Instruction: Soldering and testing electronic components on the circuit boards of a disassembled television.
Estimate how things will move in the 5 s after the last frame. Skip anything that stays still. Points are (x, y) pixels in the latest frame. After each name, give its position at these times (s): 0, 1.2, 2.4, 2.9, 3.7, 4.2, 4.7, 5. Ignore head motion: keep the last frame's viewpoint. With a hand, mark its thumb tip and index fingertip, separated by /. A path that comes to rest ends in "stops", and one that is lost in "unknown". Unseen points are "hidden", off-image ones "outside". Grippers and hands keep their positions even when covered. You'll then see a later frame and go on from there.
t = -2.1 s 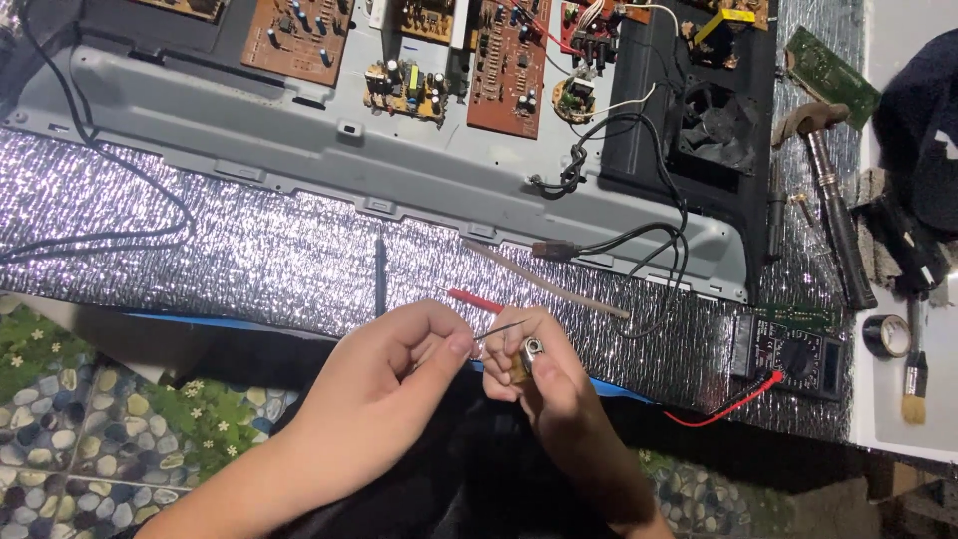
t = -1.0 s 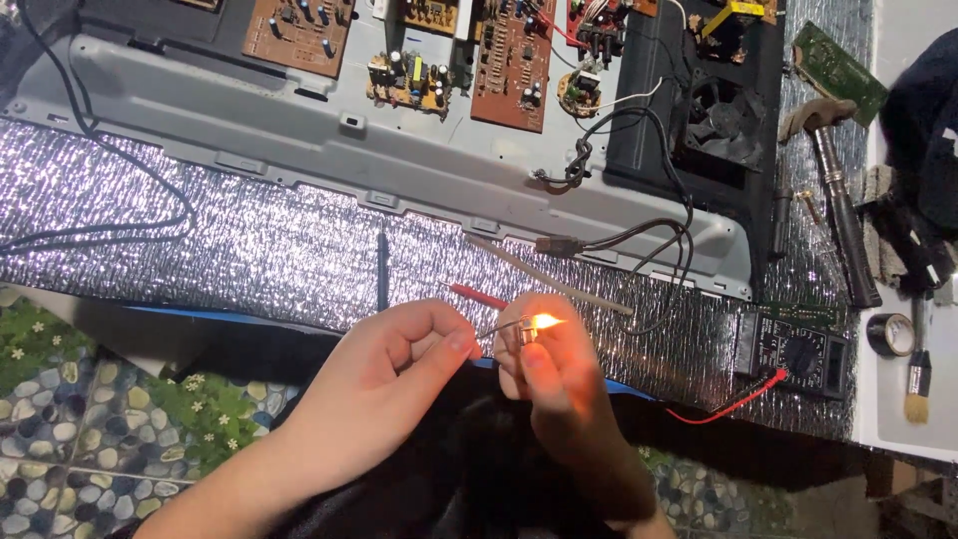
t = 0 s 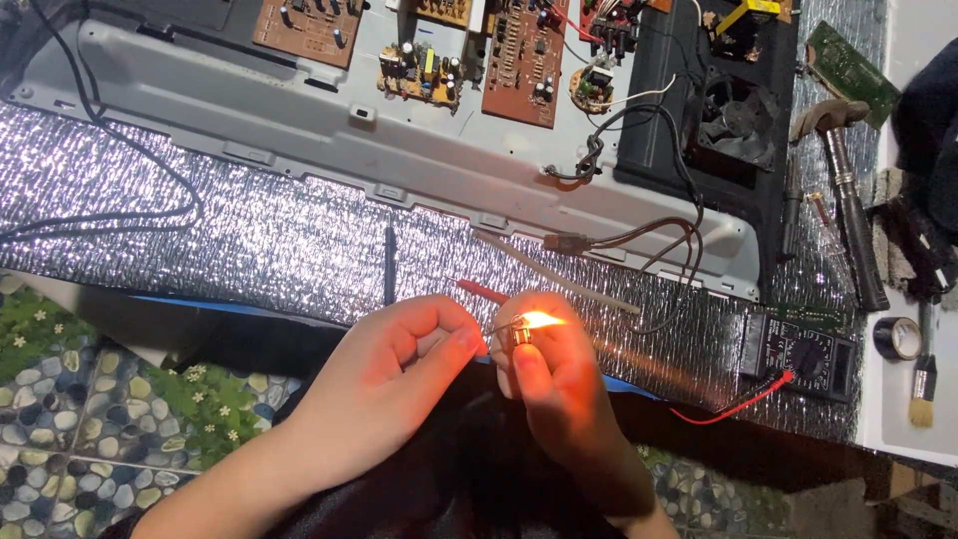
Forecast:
yellow lighter: (521, 338) (578, 332) (657, 346) (651, 350) (636, 350) stops
short thin black wire: (494, 331) (486, 325) (456, 326) (433, 333) (405, 341) (406, 347) stops
red multimeter probe: (485, 292) (485, 292) (485, 292) (485, 292) (443, 345) stops
left hand: (463, 347)/(476, 366) (460, 343)/(471, 360) (437, 348)/(449, 351) (392, 365)/(404, 363) (393, 366)/(382, 367) (397, 368)/(383, 375) (398, 370)/(384, 377) (393, 374)/(379, 381)
right hand: (518, 358)/(500, 332) (550, 359)/(554, 319) (629, 353)/(656, 331) (626, 348)/(645, 327) (460, 370)/(463, 354) (455, 382)/(458, 365) (459, 384)/(463, 365) (463, 380)/(469, 366)

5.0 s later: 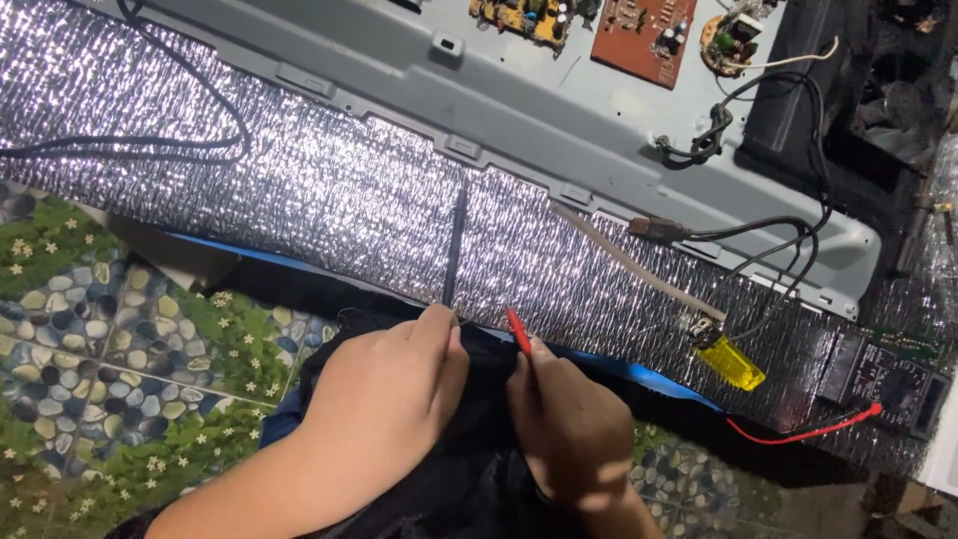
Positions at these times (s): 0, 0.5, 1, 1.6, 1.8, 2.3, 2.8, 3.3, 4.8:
short thin black wire: (465, 320) (466, 321) (464, 322) (462, 323) (462, 324) (460, 327) (458, 330) (455, 328) (480, 300)
red multimeter probe: (522, 340) (513, 350) (512, 350) (510, 349) (510, 349) (508, 348) (506, 346) (506, 344) (586, 320)
left hand: (456, 349)/(439, 354) (459, 351)/(439, 356) (458, 351)/(440, 360) (458, 358)/(439, 360) (459, 364)/(438, 363) (456, 364)/(432, 369) (452, 367)/(428, 372) (447, 366)/(426, 374) (447, 344)/(462, 325)
right hand: (527, 361)/(536, 347) (512, 371)/(525, 354) (514, 374)/(526, 360) (517, 375)/(525, 364) (514, 375)/(522, 365) (511, 372)/(522, 362) (511, 373)/(520, 362) (510, 370)/(519, 359) (591, 356)/(561, 340)

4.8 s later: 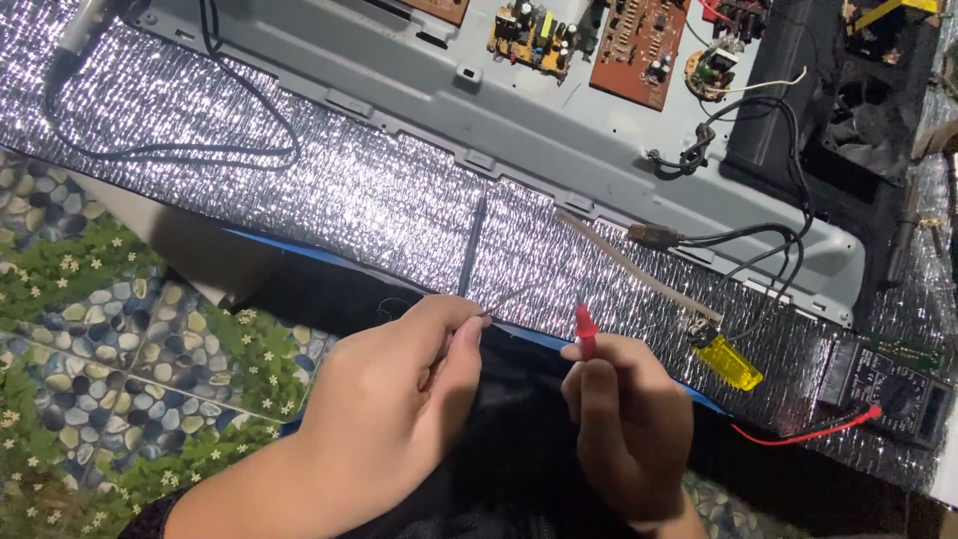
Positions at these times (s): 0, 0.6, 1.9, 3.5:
short thin black wire: (495, 305) (504, 311) (513, 209) hidden
red multimeter probe: (587, 338) (569, 334) (691, 364) (676, 345)
left hand: (469, 340)/(480, 326) (473, 342)/(490, 334) (495, 218)/(515, 200) (458, 177)/(480, 166)
right hand: (591, 366)/(565, 354) (588, 344)/(540, 355) (696, 384)/(697, 353) unknown

